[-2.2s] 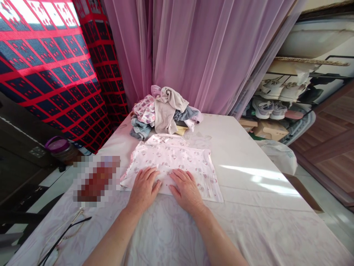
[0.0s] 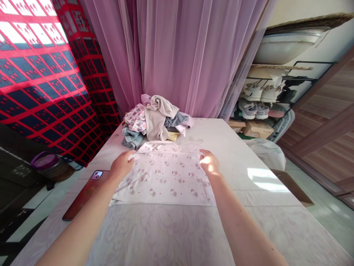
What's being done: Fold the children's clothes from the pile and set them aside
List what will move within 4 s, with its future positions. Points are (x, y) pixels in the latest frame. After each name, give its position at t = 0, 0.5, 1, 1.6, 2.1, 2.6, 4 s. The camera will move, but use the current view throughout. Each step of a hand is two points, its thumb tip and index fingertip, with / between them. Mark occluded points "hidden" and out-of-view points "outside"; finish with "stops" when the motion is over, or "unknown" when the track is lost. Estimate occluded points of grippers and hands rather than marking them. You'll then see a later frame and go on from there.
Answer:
pale pink printed child's shirt: (165, 176) (164, 177) (162, 183) stops
left hand: (133, 159)/(135, 153) (136, 155)/(135, 153) (132, 163)/(129, 164) (130, 170)/(128, 168) (128, 171)/(129, 169) (127, 170)/(128, 165) (133, 162)/(130, 164)
right hand: (202, 157)/(199, 151) (202, 159)/(199, 157) (210, 172)/(204, 169) (203, 162)/(195, 155) (175, 143)/(174, 145) unknown

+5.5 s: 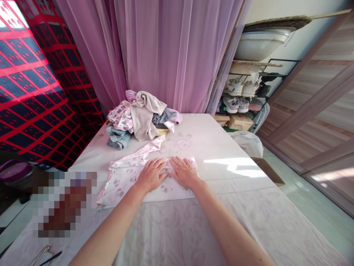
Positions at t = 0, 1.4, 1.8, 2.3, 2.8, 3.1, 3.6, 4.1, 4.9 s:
pale pink printed child's shirt: (152, 177) (150, 180) (148, 182) (153, 183) (152, 184) (152, 184) (153, 185) stops
left hand: (167, 172)/(168, 163) (126, 160)/(127, 155) (123, 159)/(125, 158) (112, 172)/(121, 168) (113, 178)/(123, 176) (136, 174)/(143, 172) (134, 176)/(137, 172) (138, 175)/(140, 174) (143, 173)/(145, 174)
right hand: (170, 170)/(168, 161) (160, 146)/(156, 141) (160, 140)/(159, 141) (183, 169)/(179, 174) (169, 199)/(172, 202) (152, 208)/(153, 212) (168, 166)/(164, 162) (168, 171)/(162, 174) (168, 171)/(160, 172)

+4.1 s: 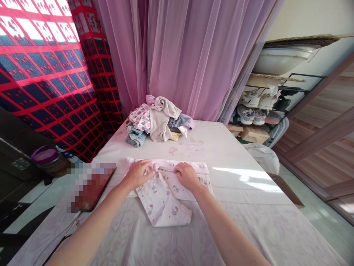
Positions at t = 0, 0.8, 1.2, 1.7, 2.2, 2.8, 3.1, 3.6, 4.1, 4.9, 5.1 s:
left hand: (152, 173)/(153, 171) (157, 171)/(159, 172) (160, 170)/(163, 170) (142, 163)/(143, 159) (138, 161)/(137, 162) (152, 173)/(160, 172) (147, 173)/(151, 170) (147, 172)/(151, 174) (141, 165)/(141, 167) (142, 159)/(138, 162) (142, 159)/(138, 163)
right hand: (180, 172)/(173, 175) (179, 173)/(171, 173) (186, 169)/(179, 168) (201, 163)/(202, 160) (199, 165)/(201, 167) (185, 167)/(180, 168) (172, 190)/(171, 191) (173, 188)/(171, 189) (196, 156)/(195, 155) (196, 159)/(196, 156) (182, 166)/(179, 164)

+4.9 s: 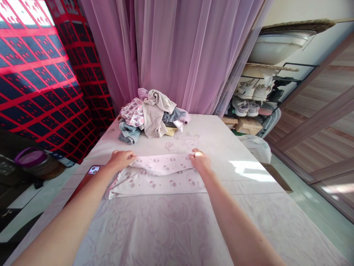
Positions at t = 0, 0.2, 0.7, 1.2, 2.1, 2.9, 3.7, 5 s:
left hand: (137, 156)/(133, 160) (137, 157)/(133, 160) (133, 158)/(135, 157) (137, 161)/(142, 157) (141, 169)/(146, 167) (141, 171)/(143, 169) (153, 172)/(153, 161) (161, 168)/(163, 158)
right hand: (193, 154)/(193, 151) (178, 161)/(175, 160) (153, 174)/(151, 175) (153, 183)/(149, 182) (157, 173)/(154, 174) (149, 176)/(150, 170) (181, 161)/(179, 159) (167, 169)/(167, 159)

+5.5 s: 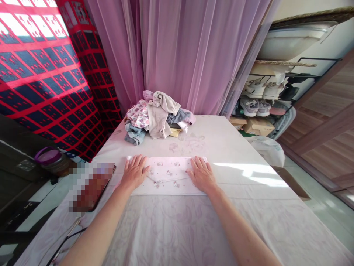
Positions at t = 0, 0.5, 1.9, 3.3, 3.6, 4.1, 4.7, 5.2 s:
pale pink printed child's shirt: (166, 176) (166, 176) (167, 173) (156, 175) (156, 175) (146, 171) (140, 173) (141, 171)
left hand: (147, 166)/(145, 158) (145, 160)/(139, 155) (181, 182)/(177, 169) (173, 152)/(180, 157) (169, 160)/(167, 161) (140, 161)/(138, 159) (131, 166)/(127, 161) (130, 167)/(125, 161)
right hand: (188, 170)/(191, 160) (187, 169)/(191, 159) (203, 167)/(206, 169) (175, 164)/(174, 157) (172, 166)/(168, 160) (182, 169)/(178, 166) (164, 169)/(164, 170) (152, 170)/(155, 167)

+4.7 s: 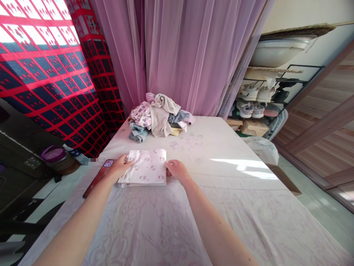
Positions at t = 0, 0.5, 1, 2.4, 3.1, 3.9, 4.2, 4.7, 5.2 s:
pale pink printed child's shirt: (144, 168) (144, 166) (172, 124) (167, 161) (167, 159) stops
left hand: (135, 161)/(131, 157) (134, 162)/(129, 157) (135, 160)/(134, 156) (152, 175)/(152, 167) (155, 157)/(151, 161) (164, 154)/(162, 147) (164, 155)/(163, 147) (161, 181)/(166, 169) (153, 174)/(163, 171)
right hand: (165, 164)/(165, 165) (155, 165)/(158, 162) (178, 138)/(175, 131) (183, 168)/(184, 166) (183, 157)/(183, 153) (170, 153)/(173, 147) (170, 154)/(172, 148) (173, 182)/(169, 169) (176, 174)/(171, 170)

